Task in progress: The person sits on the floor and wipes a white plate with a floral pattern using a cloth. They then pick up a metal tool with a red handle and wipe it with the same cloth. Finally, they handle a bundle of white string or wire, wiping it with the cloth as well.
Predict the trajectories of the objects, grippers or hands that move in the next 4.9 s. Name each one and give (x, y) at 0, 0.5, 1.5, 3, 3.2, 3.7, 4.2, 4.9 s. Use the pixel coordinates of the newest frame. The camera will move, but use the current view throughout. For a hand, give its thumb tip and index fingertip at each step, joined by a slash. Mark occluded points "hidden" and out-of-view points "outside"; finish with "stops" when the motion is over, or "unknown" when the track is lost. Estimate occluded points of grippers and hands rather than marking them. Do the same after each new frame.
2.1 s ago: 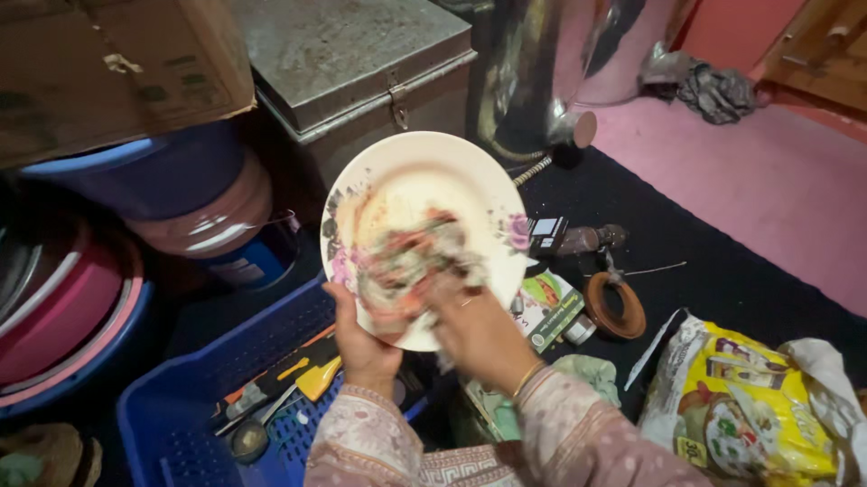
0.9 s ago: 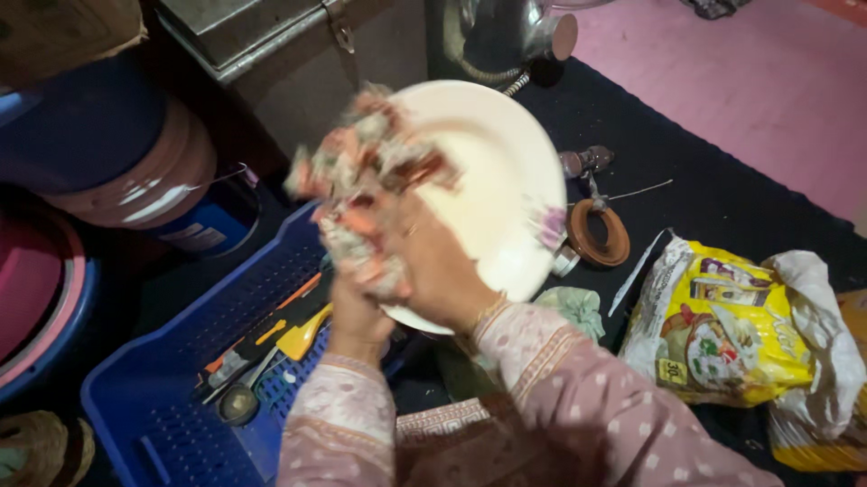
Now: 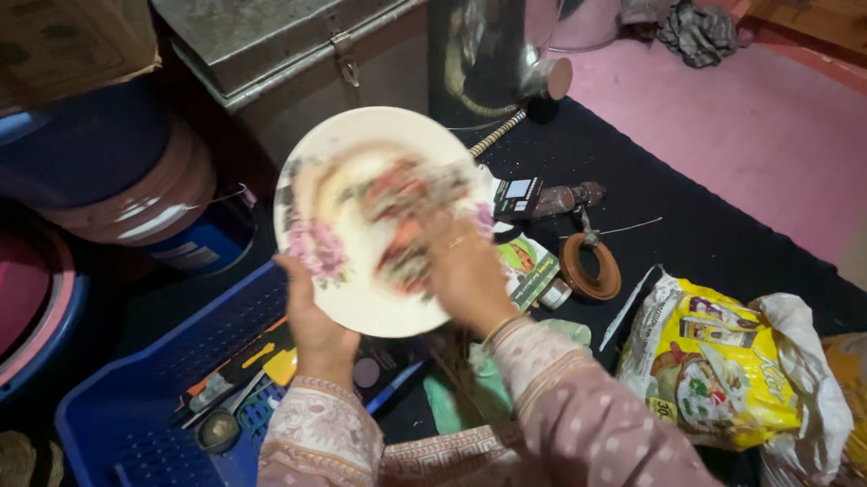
white floral plate: (383, 222) (418, 219) (412, 214) (377, 237) (463, 246) (390, 222) (474, 245) (494, 252)
patterned wiping cloth: (410, 216) (357, 259) (486, 202) (379, 245) (421, 198) (412, 225) (550, 226) (560, 201)
left hand: (281, 260)/(322, 220) (316, 248)/(356, 219) (331, 248)/(361, 226) (294, 253)/(330, 235) (411, 244)/(426, 258) (316, 242)/(354, 227) (397, 243)/(424, 260) (444, 258)/(457, 264)
right hand: (438, 257)/(423, 217) (381, 332)/(377, 274) (461, 256)/(444, 238) (388, 309)/(362, 266) (420, 251)/(407, 217) (408, 289)/(394, 250) (549, 193)/(542, 191) (566, 173)/(555, 160)

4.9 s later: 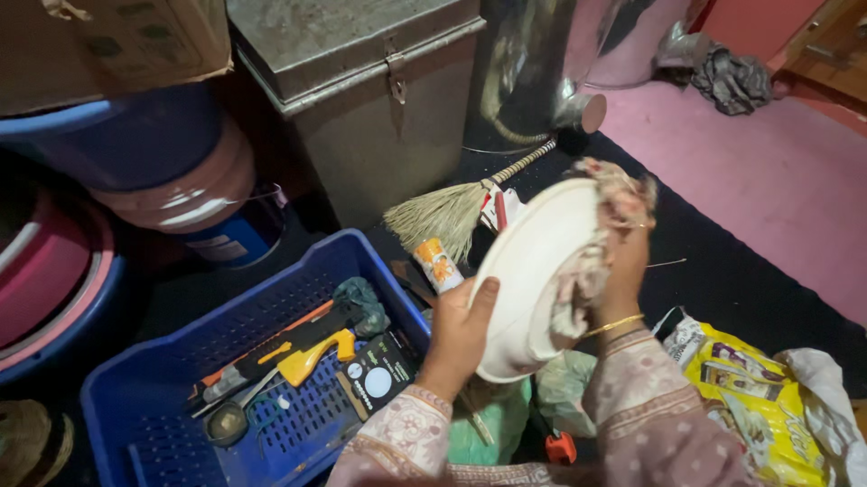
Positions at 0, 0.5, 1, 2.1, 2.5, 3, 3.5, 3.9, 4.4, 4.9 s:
white floral plate: (542, 280) (469, 220) (482, 244) (491, 255) (536, 263) (540, 278) (439, 238) (441, 236) (479, 237) (468, 246)
patterned wiping cloth: (606, 237) (525, 306) (457, 283) (566, 232) (481, 245) (598, 212) (405, 287) (530, 291) (576, 272) (408, 248)
left hand: (494, 281)/(501, 288) (375, 251)/(393, 239) (422, 248)/(468, 243) (399, 264)/(429, 246) (438, 276)/(458, 271) (451, 277)/(466, 258) (333, 250)/(386, 232) (286, 244)/(364, 225) (358, 252)/(397, 240) (396, 268)/(415, 269)
right hand: (616, 211)/(604, 197) (553, 244)/(534, 244) (458, 342)/(460, 288) (545, 260)/(576, 200) (452, 293)/(469, 228) (539, 231)/(590, 186) (428, 359)/(392, 301) (511, 293)/(518, 265) (587, 215)/(574, 225) (414, 311)/(406, 266)

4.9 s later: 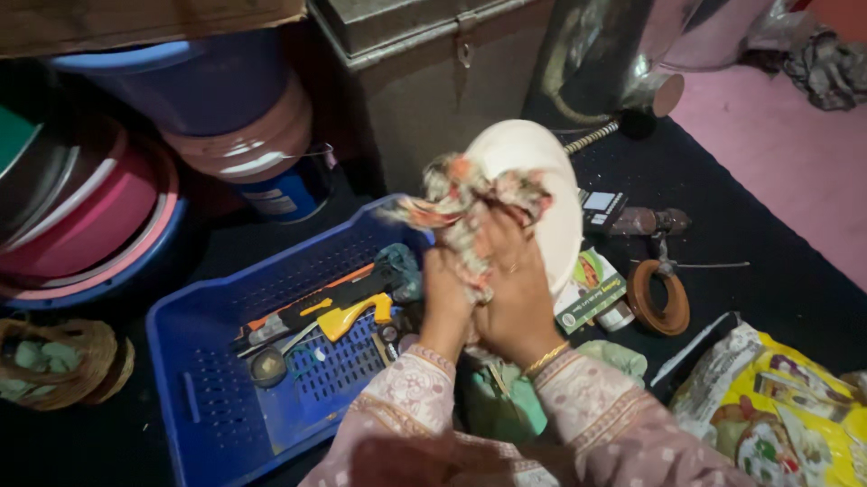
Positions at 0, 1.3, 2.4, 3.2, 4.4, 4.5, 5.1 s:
white floral plate: (522, 216) (533, 199) (320, 391) hidden hidden hidden (298, 419)
patterned wiping cloth: (467, 210) (614, 251) (563, 261) (639, 222) (640, 277) (608, 282) (614, 247)
coiled black cable: hidden hidden (510, 309) (510, 309) (589, 284) (602, 274) (574, 238)
left hand: (446, 232)/(464, 236) (437, 217)/(469, 221) (321, 387)/(315, 382) (457, 294)/(447, 293) (556, 265)/(561, 279) (567, 229)/(575, 245) (501, 241)/(512, 241)
right hand: (467, 274)/(464, 227) (640, 203)/(616, 219) (566, 221)/(573, 245) (655, 218)/(688, 202) (661, 255)/(658, 240) (650, 274)/(640, 255) (633, 239)/(616, 232)

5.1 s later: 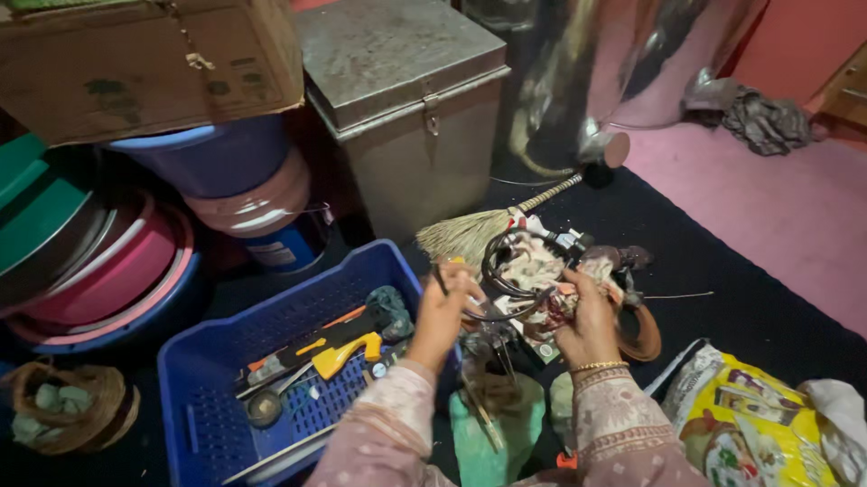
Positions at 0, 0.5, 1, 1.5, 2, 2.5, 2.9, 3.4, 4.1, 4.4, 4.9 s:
patterned wiping cloth: (562, 281) (578, 268) (506, 251) (621, 246) (538, 270) (472, 272) (545, 293) (523, 292) (531, 254) (547, 265) (534, 238)
coiled black cable: (515, 271) (469, 293) (494, 281) (480, 282) (497, 286) (500, 279) (502, 274) (482, 263) (492, 275) (519, 273) (498, 262)
left hand: (463, 278)/(474, 279) (437, 263)/(450, 282) (476, 283)/(487, 310) (431, 260)/(443, 296) (468, 275)/(474, 266) (505, 306)/(501, 280) (476, 274)/(476, 268) (464, 271)/(465, 276) (484, 273)/(487, 297) (480, 277)/(498, 308) (466, 269)/(485, 288)
right hand: (576, 273)/(563, 268) (570, 255)/(565, 265) (522, 257)/(512, 268) (590, 234)/(578, 229) (513, 289)/(526, 253) (495, 303)/(509, 267) (556, 268)/(552, 285) (526, 269)/(519, 258) (494, 273)/(516, 254) (564, 241)/(546, 236) (503, 289)/(512, 291)

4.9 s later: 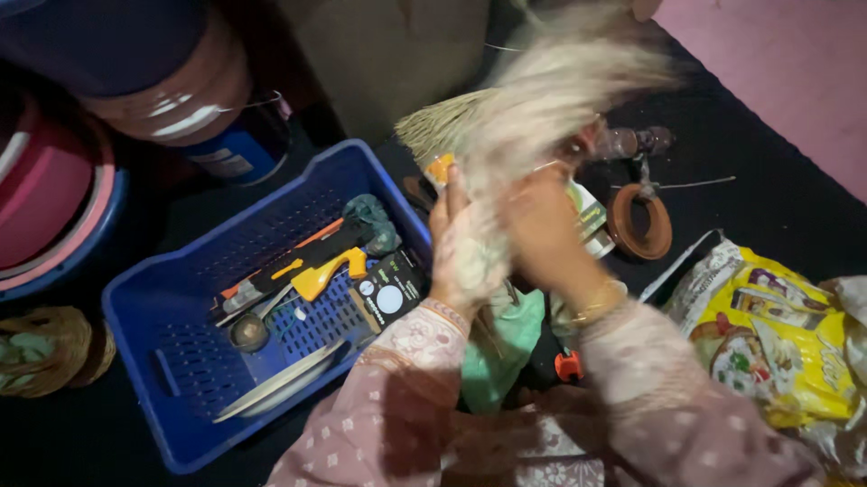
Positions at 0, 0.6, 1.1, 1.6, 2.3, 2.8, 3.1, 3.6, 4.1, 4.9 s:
patterned wiping cloth: (542, 122) (564, 180) (454, 210) (562, 180) (569, 172) (575, 93) (522, 183) (593, 148) (705, 174) (492, 174)
coiled black cable: (493, 166) (449, 146) (446, 147) (493, 175) (482, 155) (475, 160) (488, 176) (506, 196) (542, 236) (191, 254)
left hand: (447, 172)/(474, 195) (357, 165)/(406, 204) (382, 183)/(384, 176) (445, 154)/(452, 180) (434, 169)/(453, 205) (473, 180)/(477, 206) (466, 177)/(475, 221) (473, 177)/(453, 168) (458, 166)/(493, 225) (175, 190)/(243, 222)
right hand: (498, 195)/(510, 196) (603, 170)/(593, 150) (474, 225)/(468, 191) (577, 169)/(549, 145) (544, 175)/(537, 180) (524, 201)/(525, 184) (555, 194)/(539, 158) (551, 186)/(559, 154) (706, 151)/(696, 141) (501, 185)/(492, 164)

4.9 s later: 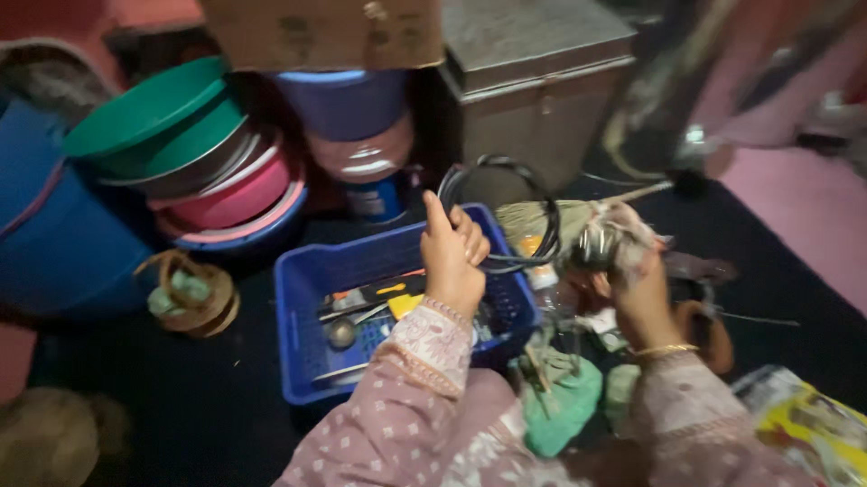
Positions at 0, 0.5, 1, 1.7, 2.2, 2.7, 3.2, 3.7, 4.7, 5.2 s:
patterned wiping cloth: (610, 241) (605, 287) (631, 298) (711, 314) (720, 317) (717, 318) (684, 294) (671, 293) (602, 303) (642, 297)
coiled black cable: (499, 214) (378, 312) (369, 339) (389, 339) stops
metal wire frame holder: (570, 339) (570, 339) (570, 339) (580, 346) (587, 351) (588, 330) (714, 227) (735, 262) (573, 269) (625, 206)
left hand: (426, 195)/(456, 223) (352, 290)/(365, 295) (354, 325)/(352, 330) (587, 342)/(571, 337) (590, 338)/(580, 344) (584, 309)/(581, 326) (687, 287)/(662, 300) (673, 306)/(638, 260) (619, 258)/(608, 223) (648, 291)/(629, 240)
right hand: (615, 249)/(611, 234) (602, 294)/(600, 285) (628, 304)/(634, 289) (703, 315)/(714, 299) (717, 316)/(728, 296) (716, 320)/(716, 308) (688, 290)/(676, 293) (709, 285)/(695, 279) (597, 291)/(590, 304) (642, 284)/(624, 299)

